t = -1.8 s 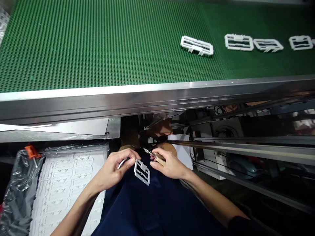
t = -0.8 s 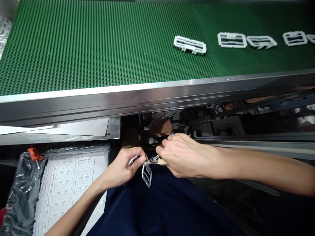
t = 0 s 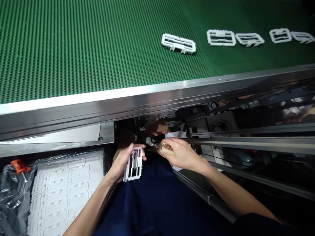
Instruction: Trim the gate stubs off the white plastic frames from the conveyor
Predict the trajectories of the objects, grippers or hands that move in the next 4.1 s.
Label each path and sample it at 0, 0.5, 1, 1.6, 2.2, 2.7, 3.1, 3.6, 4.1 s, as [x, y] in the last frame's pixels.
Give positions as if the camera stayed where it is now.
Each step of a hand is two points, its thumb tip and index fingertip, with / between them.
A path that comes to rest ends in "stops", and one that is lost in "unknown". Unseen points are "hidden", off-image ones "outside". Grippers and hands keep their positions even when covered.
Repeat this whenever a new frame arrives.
side cutters with tan handles: [158, 145] [154, 148] [154, 151] [155, 135] [165, 140] [136, 159] outside hidden [166, 137]
white plastic frame: [135, 164] [132, 164] [132, 164] [131, 161] [148, 144] hidden hidden hidden hidden
bunch of white plastic frames: [127, 170] [126, 169] [125, 170] [126, 175] [126, 160] [136, 166] [134, 164] [126, 170] [123, 177]
white plastic frame: [179, 43] [179, 43] [179, 43] [179, 43] [179, 43] [179, 43] [179, 43] outside [148, 155]
left hand: [134, 145]/[144, 147] [128, 143]/[146, 146] [130, 145]/[146, 148] [130, 139]/[144, 144] [124, 135]/[138, 136] [140, 147]/[141, 145] [140, 149]/[139, 150] [136, 144]/[139, 150] [144, 156]/[141, 162]
right hand: [163, 150]/[163, 148] [159, 151]/[157, 145] [161, 150]/[162, 151] [152, 142]/[153, 141] [156, 148]/[160, 146] [139, 166]/[140, 162] [198, 25]/[206, 19] unknown

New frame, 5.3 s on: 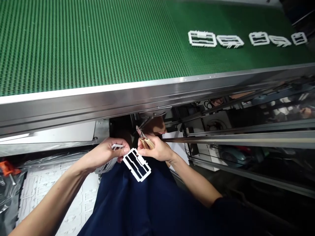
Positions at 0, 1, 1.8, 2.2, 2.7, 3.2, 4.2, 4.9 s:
side cutters with tan handles: [145, 139] [138, 142] [148, 146] [146, 155] [147, 157] [147, 158] [149, 147] [145, 139]
bunch of white plastic frames: [109, 161] [115, 159] [115, 161] [115, 163] [119, 156] [124, 158] [124, 167] [125, 167]
white plastic frame: [137, 165] [134, 167] [133, 169] [133, 169] [136, 171] [138, 173] [130, 164] [130, 165]
left hand: [130, 150]/[126, 156] [127, 151]/[126, 155] [128, 155]/[127, 160] [129, 154]/[126, 160] [133, 154]/[132, 159] [137, 156]/[133, 163] [129, 143]/[142, 150] [130, 139]/[144, 150]
right hand: [139, 154]/[141, 148] [136, 156]/[136, 150] [151, 152]/[148, 146] [150, 158]/[152, 153] [153, 162]/[155, 155] [158, 155]/[159, 153] [158, 150]/[155, 146] [149, 145]/[148, 142]

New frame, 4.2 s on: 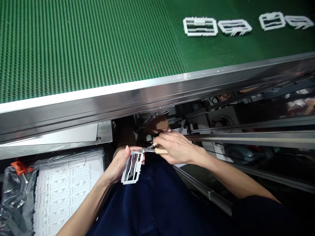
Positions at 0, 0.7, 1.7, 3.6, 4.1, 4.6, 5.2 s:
side cutters with tan handles: [152, 149] [148, 141] [136, 156] [137, 152] [137, 153] [136, 154] [146, 141]
bunch of white plastic frames: [127, 170] [128, 170] [131, 174] [133, 173] [133, 173] [133, 173] [129, 172]
white plastic frame: [133, 167] [133, 167] [134, 173] [135, 172] [134, 172] [134, 172] [131, 170]
left hand: [131, 146]/[144, 151] [132, 141]/[146, 151] [144, 154]/[147, 159] [144, 154]/[148, 162] [144, 156]/[149, 163] [144, 156]/[146, 163] [137, 147]/[144, 157]
right hand: [161, 151]/[158, 147] [151, 146]/[150, 144] [148, 160]/[137, 154] [145, 163]/[143, 155] [146, 162]/[143, 155] [144, 158]/[142, 153] [145, 148]/[145, 145]

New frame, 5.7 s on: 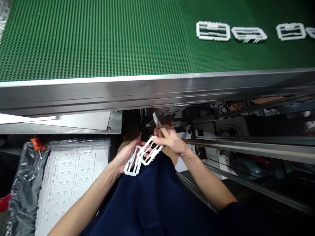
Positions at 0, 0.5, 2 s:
side cutters with tan handles: [160, 127] [137, 149] [81, 122]
right hand: [153, 141]/[155, 137] [138, 157]/[136, 148] [79, 142]/[75, 137]

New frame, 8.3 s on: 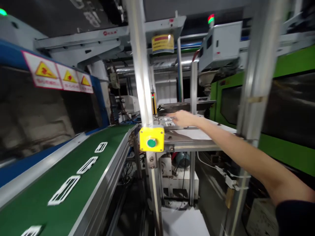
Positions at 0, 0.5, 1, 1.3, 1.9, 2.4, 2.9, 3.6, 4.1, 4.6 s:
white plastic frame: [31, 233] [31, 233] outside hidden hidden hidden hidden hidden hidden hidden
right hand: [176, 119]/[170, 116] outside outside unknown

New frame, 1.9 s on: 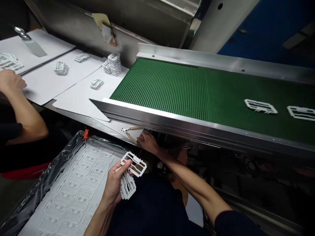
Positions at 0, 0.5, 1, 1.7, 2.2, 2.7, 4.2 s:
side cutters with tan handles: [131, 134] [131, 137] [166, 150] [172, 153] [170, 153] [169, 153] [171, 151]
bunch of white plastic frames: [127, 185] [124, 183] [136, 178] [145, 178] [143, 178] [143, 177] [147, 175]
white plastic frame: [134, 164] [130, 162] [142, 158] [152, 158] [151, 158] [151, 157] [153, 156]
left hand: [132, 161]/[132, 161] [128, 161]/[128, 160] [139, 157]/[139, 156] [150, 158]/[147, 157] [148, 157]/[146, 157] [149, 156]/[147, 156] [151, 154]/[148, 156]
right hand: [137, 139]/[138, 137] [134, 146]/[135, 136] [156, 160]/[158, 160] [165, 163]/[167, 161] [163, 162]/[165, 162] [164, 162]/[164, 159] [166, 160]/[167, 158]

